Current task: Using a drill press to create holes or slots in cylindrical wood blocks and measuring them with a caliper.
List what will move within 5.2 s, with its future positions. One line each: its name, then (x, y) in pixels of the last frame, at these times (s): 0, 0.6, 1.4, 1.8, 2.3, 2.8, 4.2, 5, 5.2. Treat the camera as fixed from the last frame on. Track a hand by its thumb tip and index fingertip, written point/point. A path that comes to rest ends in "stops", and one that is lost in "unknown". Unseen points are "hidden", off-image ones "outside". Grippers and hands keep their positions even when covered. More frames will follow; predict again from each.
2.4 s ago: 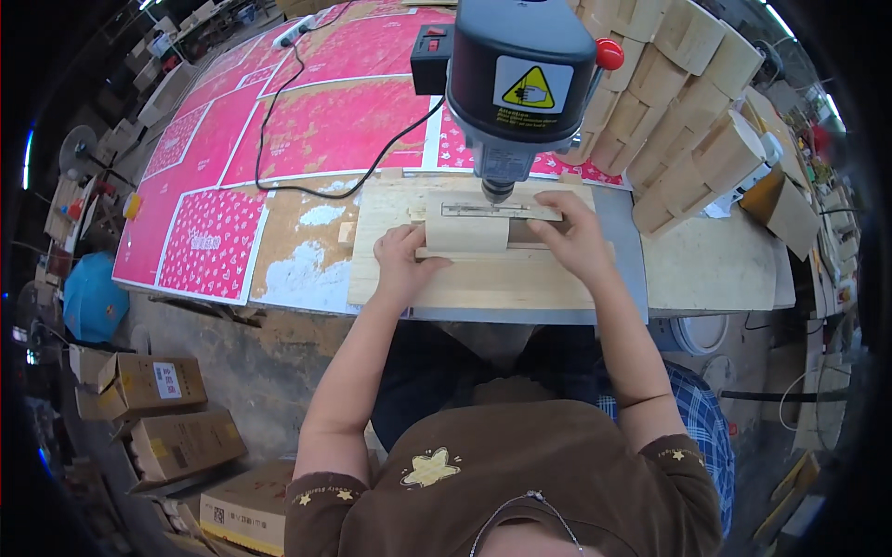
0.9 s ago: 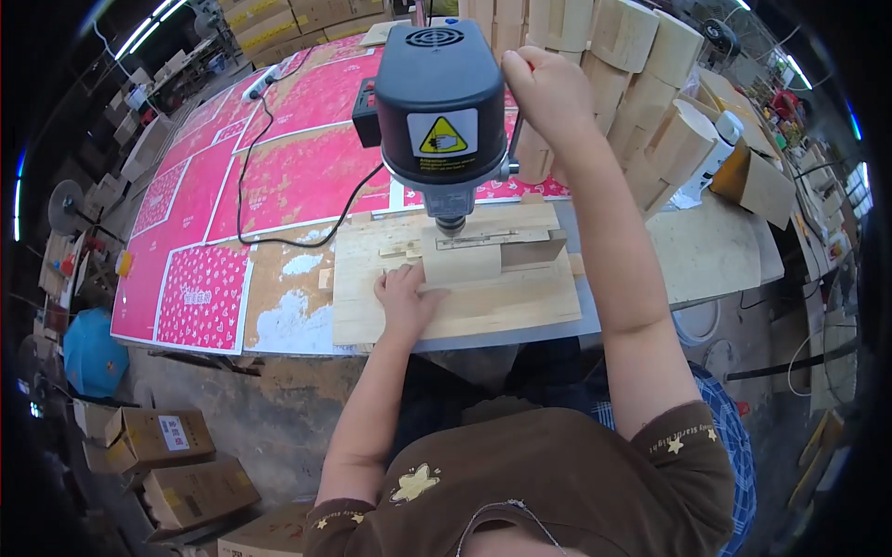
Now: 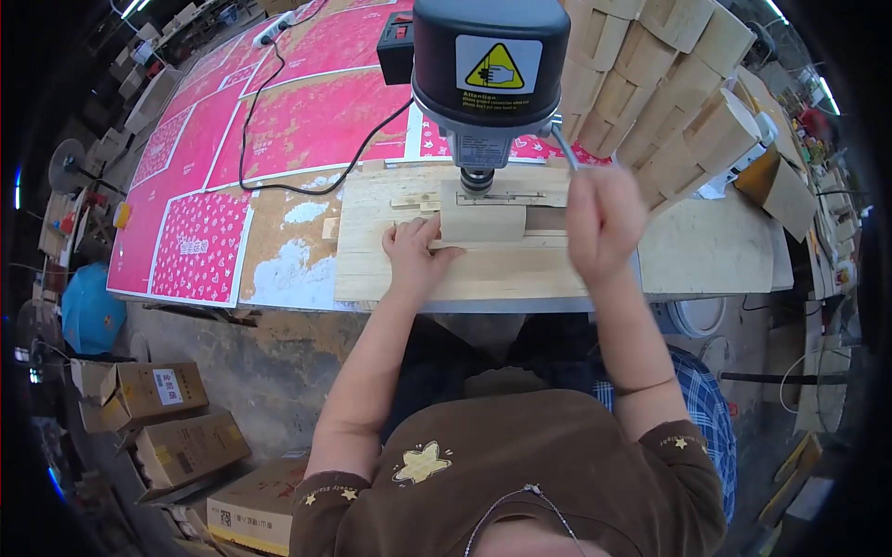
slotted wooden cylinder block: (482, 214) (479, 215) (227, 287) (191, 256) stops
slotted wooden cylinder block: (722, 130) (722, 130) (722, 130) (722, 130) (722, 130) (722, 130) (386, 274) (473, 233) (466, 206)
wooden drilling jig with slotted guide arm: (534, 216) (530, 216) (518, 282) (525, 277) (514, 251) (510, 252) (514, 248) (517, 233) (510, 210)
drill press feed lever with red knob: (596, 209) (587, 30) stops
left hand: (458, 251)/(447, 224) (463, 248)/(450, 218) (220, 285)/(213, 288) (200, 259)/(183, 251) (234, 254)/(201, 248) (432, 312)/(429, 293) (356, 276)/(357, 283) (453, 283)/(428, 247) (444, 259)/(419, 216)
right hand: (565, 181)/(569, 186) (546, 214)/(549, 182) (559, 249)/(559, 250) (598, 256)/(598, 244) (571, 254)/(571, 235) (689, 187)/(707, 173) (544, 242)/(567, 213) (534, 234)/(551, 204) (526, 218)/(541, 188)

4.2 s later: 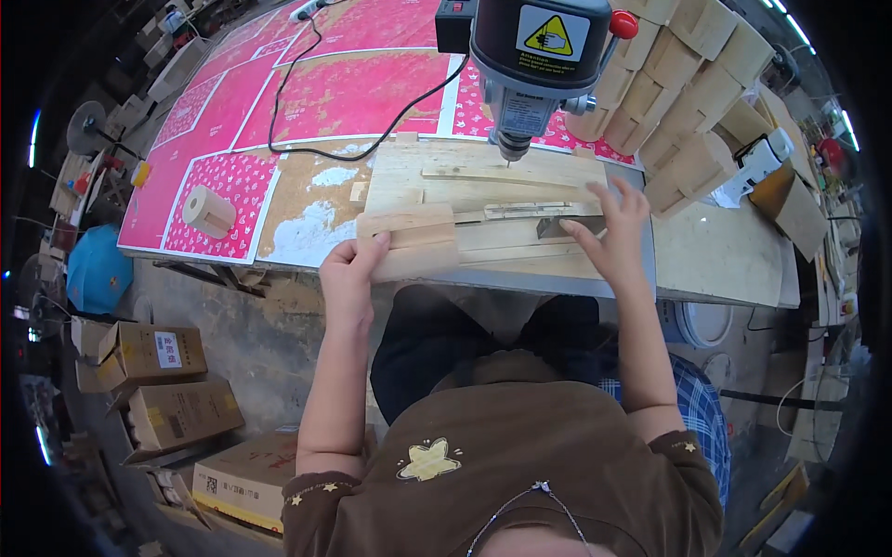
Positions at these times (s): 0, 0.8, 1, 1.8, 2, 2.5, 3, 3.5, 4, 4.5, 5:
slotted wooden cylinder block: (410, 242) (495, 216) (490, 190) (486, 189) (485, 191) (486, 191) (516, 192) (523, 190) (515, 191) (451, 217) (420, 261)
wooden drilling jig with slotted guide arm: (537, 228) (541, 215) (535, 194) (535, 198) (534, 198) (535, 199) (563, 201) (564, 195) (562, 200) (539, 222) (522, 263)
drill press feed lever with red knob: (623, 25) (623, 25) (623, 25) (653, 56) (630, 178) (624, 183) (654, 62) (587, 197) (625, 21) stops
left hand: (384, 234)/(383, 243) (476, 255)/(455, 217) (468, 233)/(448, 189) (457, 228)/(450, 193) (457, 229)/(452, 194) (456, 228)/(451, 196) (485, 228)/(477, 192) (486, 228)/(479, 189) (488, 227)/(479, 195) (434, 250)/(422, 225) (389, 299)/(379, 272)
right hand: (568, 223)/(591, 196) (557, 217)/(576, 189) (551, 201)/(567, 174) (623, 35)/(624, 44) (610, 150)/(609, 157) (605, 157)/(603, 155) (631, 34)/(638, 62) (571, 178)/(568, 176) outside/(597, 7) (577, 224)/(587, 205) (568, 257)/(569, 239)

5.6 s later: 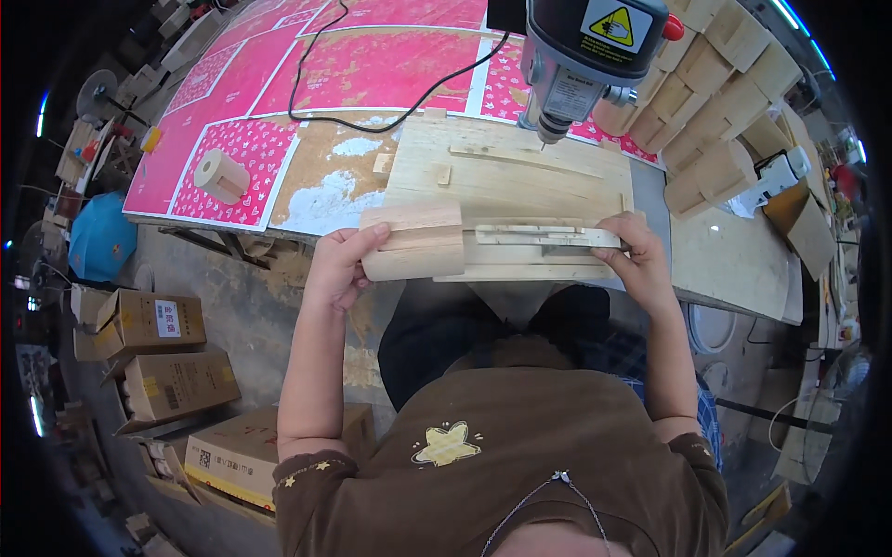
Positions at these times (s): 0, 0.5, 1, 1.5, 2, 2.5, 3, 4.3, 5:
slotted wooden cylinder block: (222, 177) (222, 177) (222, 177) (232, 153) stops
slotted wooden cylinder block: (413, 238) (499, 242) (544, 214) (549, 228) (539, 201) (509, 174) (509, 170) (536, 177) (529, 178)
wooden drilling jig with slotted guide arm: (538, 252) (552, 250) (587, 225) (601, 241) (588, 212) (559, 185) (557, 183) (583, 187) (578, 189)
drill press feed lever with red knob: (672, 28) (672, 28) (672, 28) (672, 28) (672, 28) (672, 28) (682, 39) (682, 88) (656, 142)
left hand: (382, 225)/(380, 243) (459, 203)/(465, 230) (271, 160)/(235, 168) (253, 155)/(229, 161) (515, 230)/(500, 185) (479, 210)/(472, 175) (478, 206)/(475, 175) (503, 209)/(498, 174) (499, 211)/(495, 180)
right hand: (594, 253)/(595, 230) (584, 251)/(585, 235) (608, 241)/(617, 222) (613, 249)/(621, 228) (605, 221)/(616, 201) (579, 187)/(593, 157) (666, 14)/(663, 23) (670, 60)/(661, 77) (645, 117)/(646, 124)

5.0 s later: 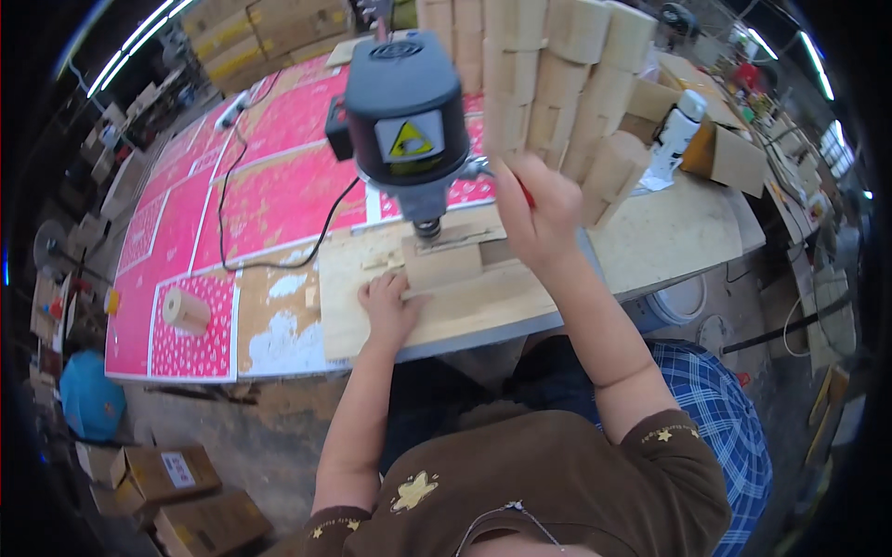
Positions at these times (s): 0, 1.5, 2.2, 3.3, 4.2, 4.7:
slotted wooden cylinder block: (442, 260) (386, 323) (427, 301) stops
wooden drilling jig with slotted guide arm: (489, 251) (474, 298) (473, 293) (470, 305) (475, 304) (477, 302)
drill press feed lever with red knob: (523, 192) (500, 71) stops
left hand: (427, 300)/(413, 275) (360, 309)/(360, 327) (380, 282)/(398, 304) (348, 264)/(396, 260) (360, 263)/(404, 255) (363, 261)/(401, 253)
right hand: (497, 180)/(502, 184) (519, 281)/(519, 263) (511, 283)/(510, 265) (506, 237)/(504, 265) (490, 259)/(502, 273) (487, 251)/(498, 267)

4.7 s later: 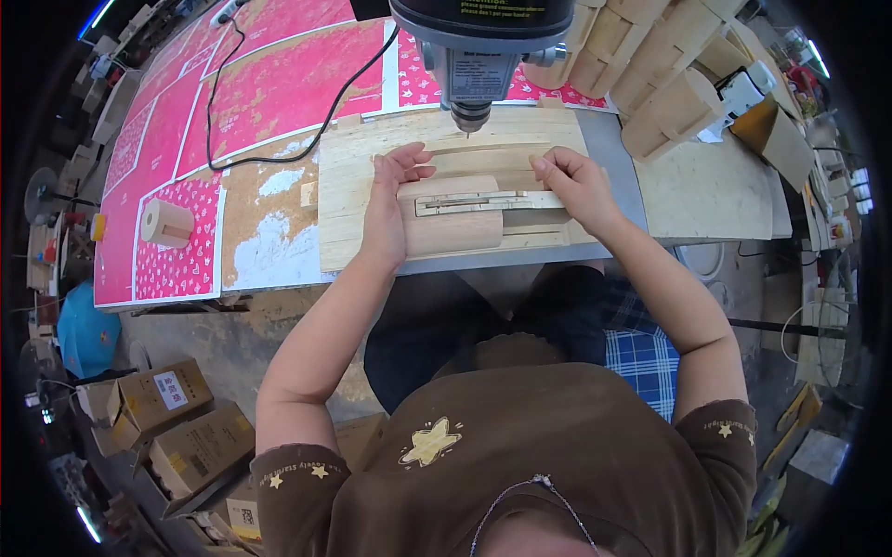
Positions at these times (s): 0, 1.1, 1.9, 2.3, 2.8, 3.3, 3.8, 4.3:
slotted wooden cylinder block: (450, 216) (452, 195) (424, 165) (436, 164) (447, 162) (453, 161) (476, 161) (476, 159)
wooden drilling jig with slotted guide arm: (511, 217) (511, 185) (484, 158) (495, 161) (502, 161) (512, 160) (533, 160) (533, 161)
drill press feed lever with red knob: outside outside outside outside (598, 165) (636, 18) (627, 118) (609, 156)
left hand: (376, 153)/(424, 147) (433, 240)/(404, 200) (410, 207)/(400, 185) (418, 209)/(408, 179) (422, 209)/(411, 175) (431, 206)/(421, 175) (452, 205)/(442, 172) (451, 205)/(440, 175)
right hand: (530, 159)/(539, 180) (537, 187)/(566, 160) (552, 149)/(566, 115) outside (563, 138)/(564, 136) outside/(610, 13) (595, 93)/(596, 106) (574, 118)/(578, 123)

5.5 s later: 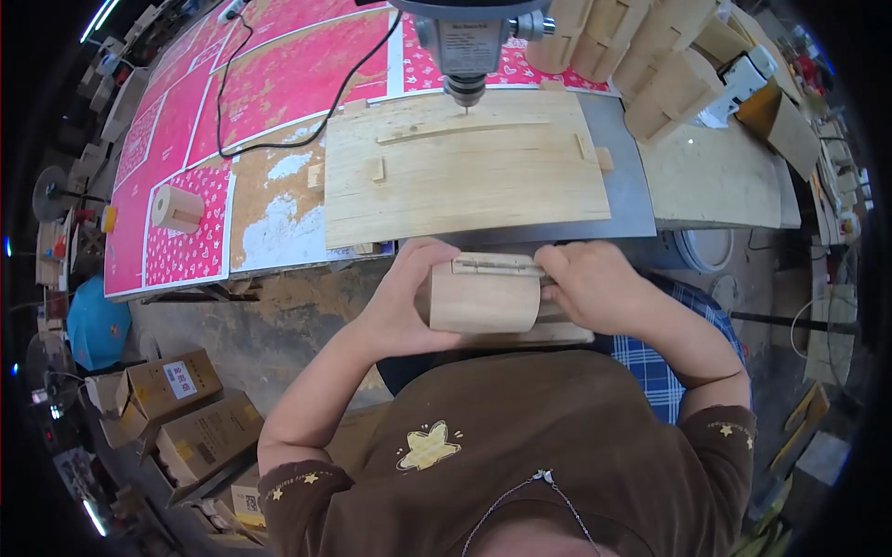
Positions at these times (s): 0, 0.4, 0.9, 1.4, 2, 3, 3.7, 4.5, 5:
slotted wooden cylinder block: (484, 294) (473, 340) (298, 273) (235, 303) (232, 362) (147, 199) (137, 201) stops
slotted wooden cylinder block: (687, 84) (687, 84) (687, 84) (687, 84) (687, 84) (687, 84) (687, 84) (651, 116) (438, 212)
wooden drilling jig with slotted guide arm: (545, 301) (537, 322) (530, 308) (521, 292) (519, 281) (527, 259) (526, 179) (539, 178) (539, 178)
left hand: (457, 332)/(458, 250) (435, 380)/(441, 298) (275, 280)/(287, 246) (258, 283)/(296, 247) (242, 376)/(223, 277) (147, 192)/(133, 179) (418, 235)/(411, 209) (473, 225)/(460, 174) (400, 205)/(384, 172)
right hand: (546, 297)/(549, 267) (539, 328)/(556, 316) (562, 301)/(590, 279) (576, 287)/(586, 268) (575, 284)/(586, 260) (601, 272)/(614, 250) (565, 182)/(577, 160) (671, 159)/(724, 97) (516, 247)/(527, 158)

